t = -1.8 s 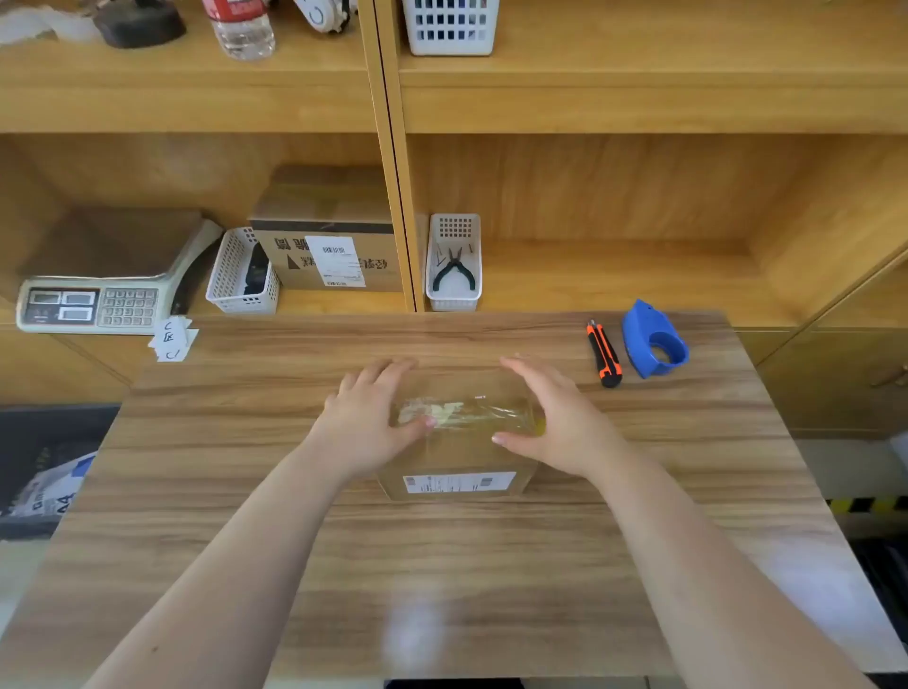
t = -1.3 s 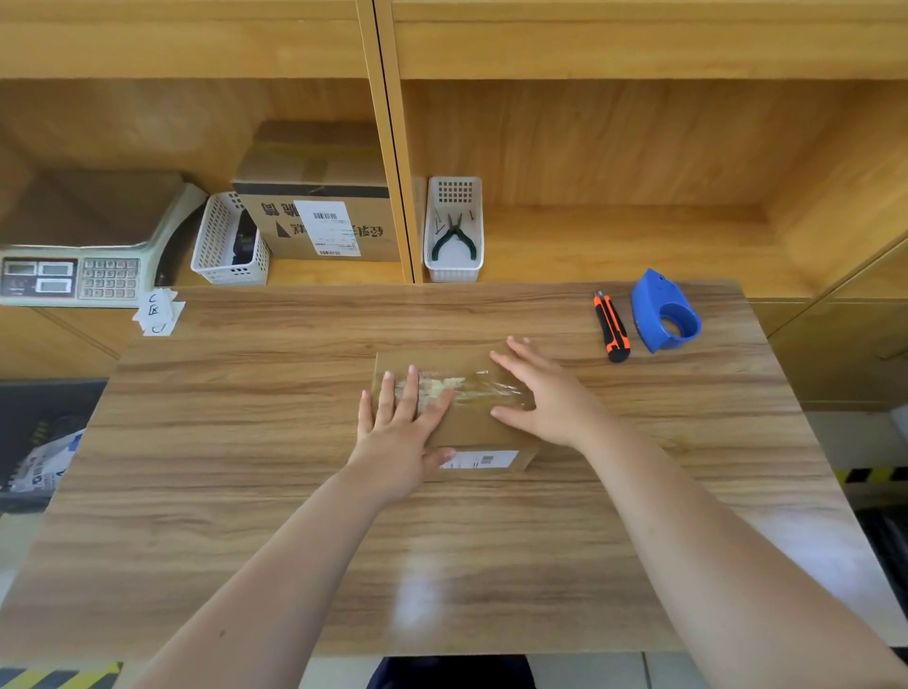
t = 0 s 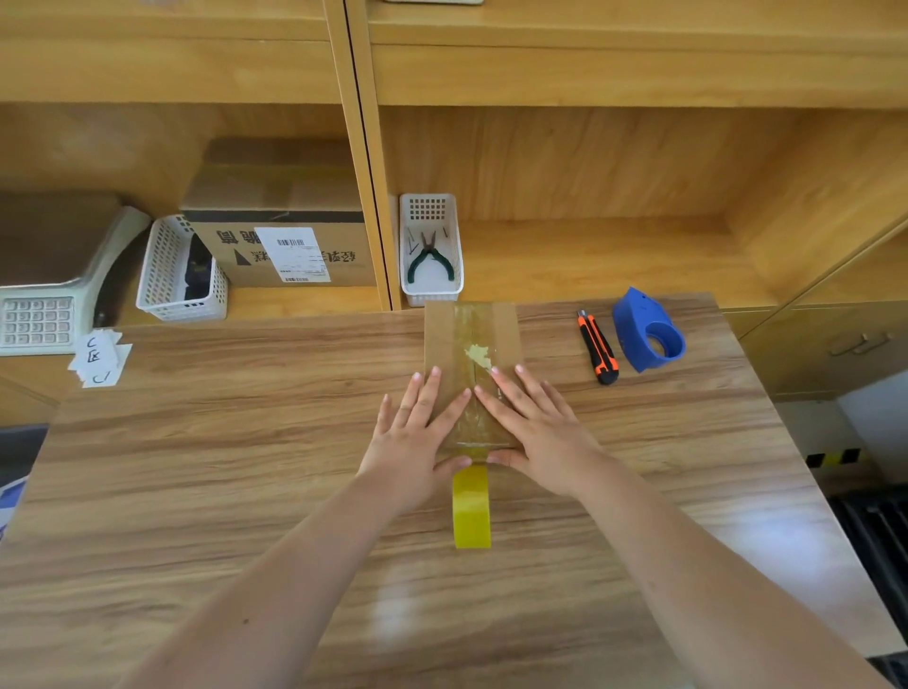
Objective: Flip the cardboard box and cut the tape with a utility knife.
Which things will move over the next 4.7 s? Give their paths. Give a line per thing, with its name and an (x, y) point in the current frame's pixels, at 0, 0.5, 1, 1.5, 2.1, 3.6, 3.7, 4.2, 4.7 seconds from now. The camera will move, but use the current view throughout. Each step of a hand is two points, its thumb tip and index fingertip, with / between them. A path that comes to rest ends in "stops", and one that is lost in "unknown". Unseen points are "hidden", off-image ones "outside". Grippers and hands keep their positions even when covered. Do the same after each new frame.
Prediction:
small taped cardboard box: (472, 375) (495, 372) stops
orange and black utility knife: (597, 348) (597, 348) (597, 348) (596, 346) (586, 388) (616, 477) (614, 478) (611, 478) (614, 492)
yellowish tape roll: (471, 507) (471, 507) (471, 507) (471, 507) (525, 460) (548, 545) (548, 546) (542, 550) (545, 556)
left hand: (472, 456)/(464, 386) (512, 418)/(505, 358) (519, 412)/(510, 352) (520, 430)/(474, 374) (512, 427)/(477, 434) (549, 520)/(535, 522) (550, 522)/(534, 523) (544, 528)/(530, 530) (546, 538)/(533, 539)
right hand: (487, 451)/(481, 384) (584, 375)/(593, 347) (598, 389)/(601, 361) (593, 376)/(616, 363) (572, 405)/(578, 398) (614, 493)/(646, 480) (615, 494)/(644, 480) (608, 486)/(641, 469) (611, 499)/(641, 483)

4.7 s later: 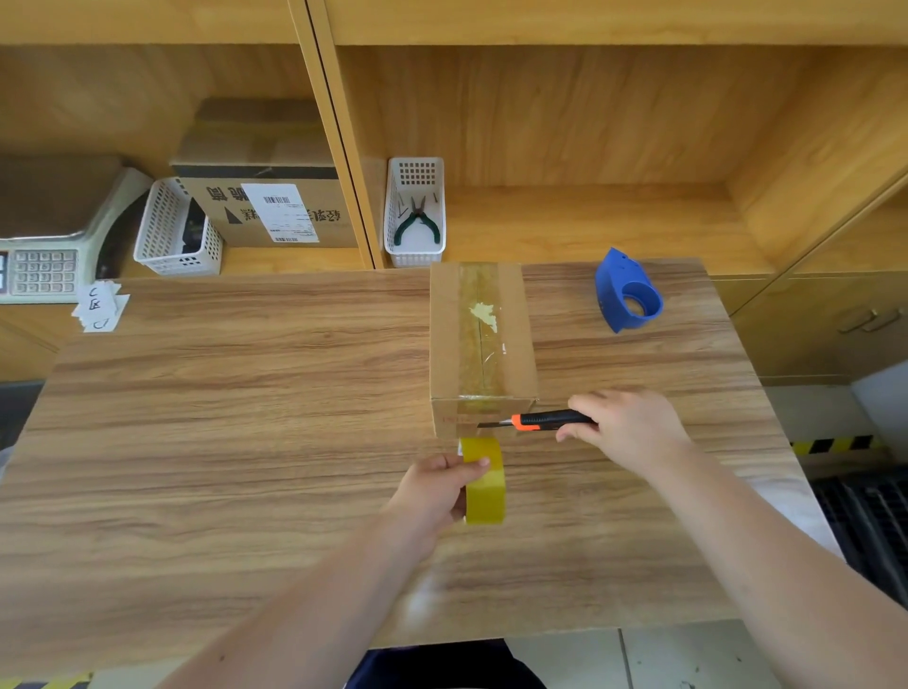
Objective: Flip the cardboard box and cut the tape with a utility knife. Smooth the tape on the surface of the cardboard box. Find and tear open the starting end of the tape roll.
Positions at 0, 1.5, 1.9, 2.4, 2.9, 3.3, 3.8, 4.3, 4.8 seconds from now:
orange and black utility knife: (548, 420) (531, 505) stops
yellowish tape roll: (482, 482) (430, 494) (430, 494) (430, 494) (430, 494) (430, 494) (430, 494) (428, 479) (458, 469)
left hand: (489, 468)/(480, 473) (478, 419)/(443, 333) (480, 404)/(467, 342) (481, 410)/(468, 339) (469, 406)/(468, 338) (459, 396)/(464, 333) (437, 454)/(408, 391) (449, 504)/(458, 449) (466, 489)/(452, 422)
right hand: (554, 436)/(587, 422) (509, 415)/(511, 354) (484, 403)/(489, 360) (483, 407)/(485, 349) (490, 409)/(485, 347) (497, 395)/(480, 340) (500, 465)/(493, 423) (447, 516)/(465, 461) (457, 479)/(463, 445)

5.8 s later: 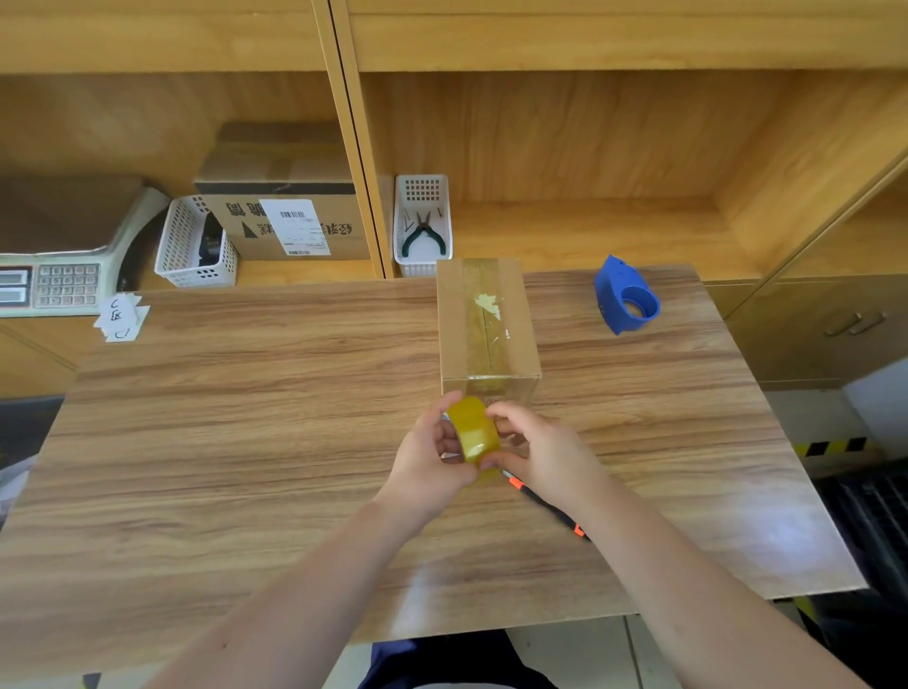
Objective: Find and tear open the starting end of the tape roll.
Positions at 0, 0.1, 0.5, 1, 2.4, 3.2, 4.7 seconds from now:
yellowish tape roll: (472, 433) (473, 426) (480, 410) (477, 403) (481, 407) (486, 404) (494, 397)
left hand: (486, 470)/(461, 397) (491, 463)/(464, 391) (489, 450)/(467, 373) (494, 442)/(469, 365) (507, 438)/(469, 369) (500, 440)/(466, 365) (498, 438)/(471, 358)
right hand: (479, 459)/(481, 409) (481, 455)/(483, 404) (491, 441)/(493, 392) (490, 429)/(491, 388) (489, 437)/(486, 375) (500, 394)/(499, 387) (528, 388)/(509, 385)

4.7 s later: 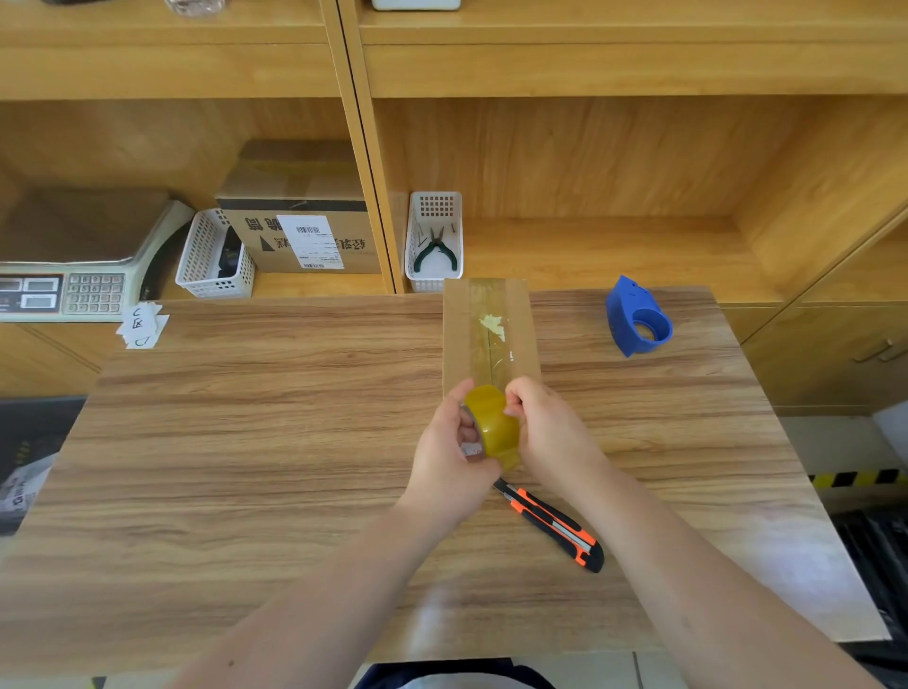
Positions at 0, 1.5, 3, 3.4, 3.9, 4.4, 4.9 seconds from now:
yellowish tape roll: (491, 425) (499, 403) (492, 396) (493, 415) (499, 416) (489, 398) (514, 433)
left hand: (495, 466)/(471, 382) (510, 434)/(482, 358) (495, 408)/(483, 349) (492, 406)/(490, 370) (493, 406)/(506, 363) (505, 374)/(503, 357) (525, 387)/(516, 378)
right hand: (527, 415)/(507, 412) (511, 390)/(511, 386) (526, 368)/(513, 372) (521, 364)/(511, 367) (513, 348)/(508, 354) (515, 321)/(509, 326) (536, 312)/(530, 314)

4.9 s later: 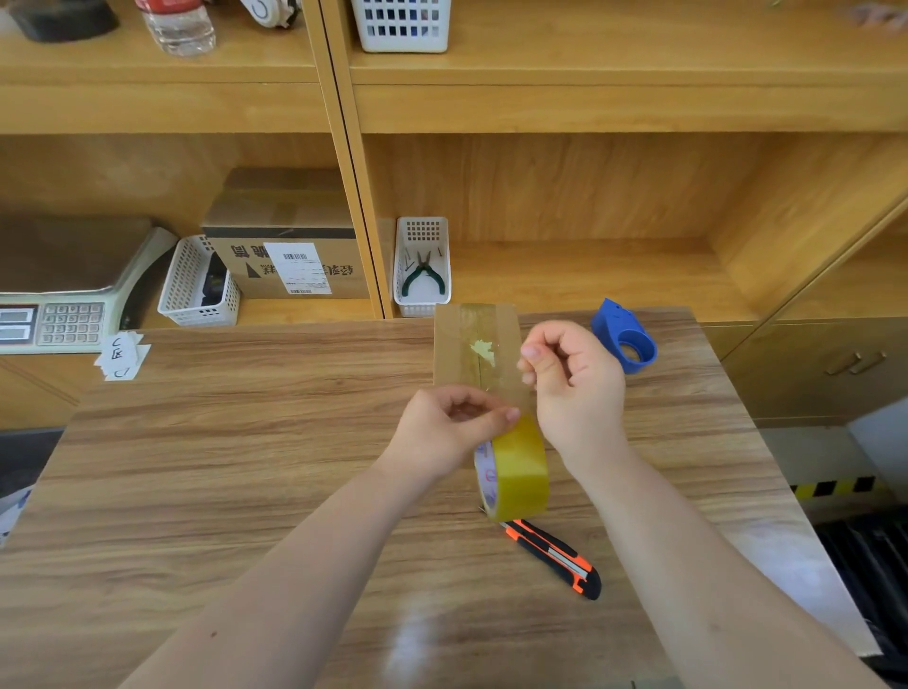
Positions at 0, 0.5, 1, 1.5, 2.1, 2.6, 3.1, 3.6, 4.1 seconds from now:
yellowish tape roll: (512, 467) (514, 439) (486, 459) (484, 466) (474, 412) (465, 380) (470, 327) (472, 262) (424, 176)
left hand: (521, 419)/(511, 410) (497, 366)/(508, 392) (479, 353)/(489, 389) (479, 358)/(491, 404) (465, 334)/(476, 372) (472, 327)/(467, 313) (463, 261)/(462, 268) (479, 77)/(484, 108) outside
right hand: (530, 345)/(525, 350) (520, 335)/(520, 331) (517, 399)/(517, 385) (507, 394)/(508, 371) (488, 358)/(488, 346) (480, 326)/(481, 320) (484, 266)/(487, 255) (508, 101)/(503, 53) outside

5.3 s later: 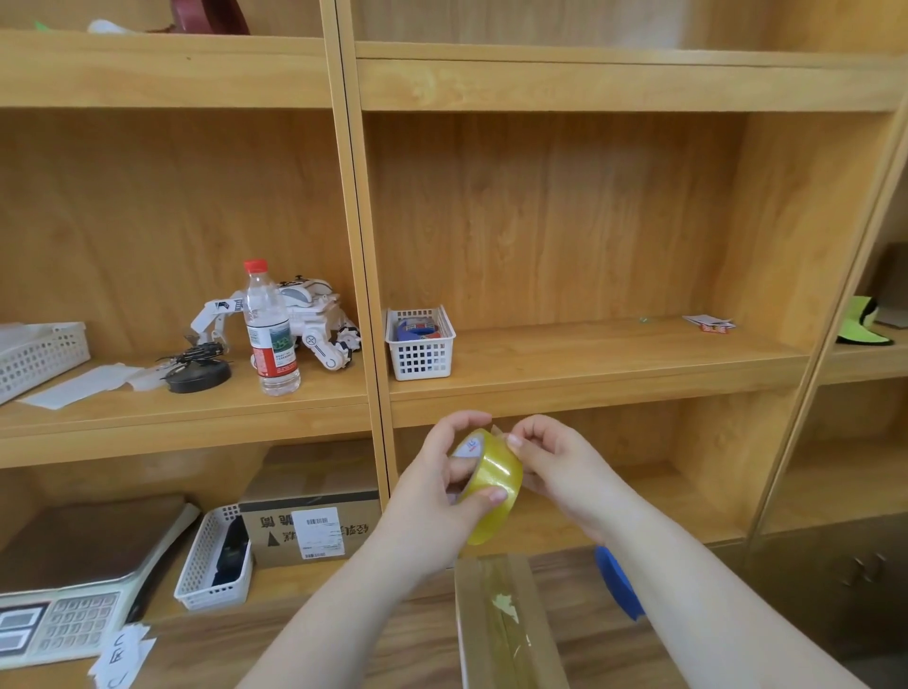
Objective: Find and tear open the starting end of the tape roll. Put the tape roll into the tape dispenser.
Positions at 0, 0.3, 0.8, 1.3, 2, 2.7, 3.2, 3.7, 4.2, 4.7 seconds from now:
yellowish tape roll: (484, 486) (490, 468) (454, 465) (450, 473) (550, 460) (648, 474) (686, 485) (679, 507) (685, 530) (687, 547)
left hand: (502, 492)/(496, 422) (506, 519)/(439, 416) (466, 501)/(407, 425) (458, 520)/(394, 407) (563, 499)/(497, 404) (670, 509)/(611, 418) (701, 523)/(651, 445) (692, 535)/(650, 465) (670, 496)/(656, 490) (664, 514)/(658, 515)
right hand: (507, 437)/(505, 451) (529, 420)/(521, 426) (482, 465)/(484, 417) (480, 481)/(490, 441) (588, 477)/(580, 440) (681, 510)/(670, 446) (711, 524)/(706, 467) (694, 545)/(700, 496) (691, 558)/(702, 521) (697, 571)/(704, 540)

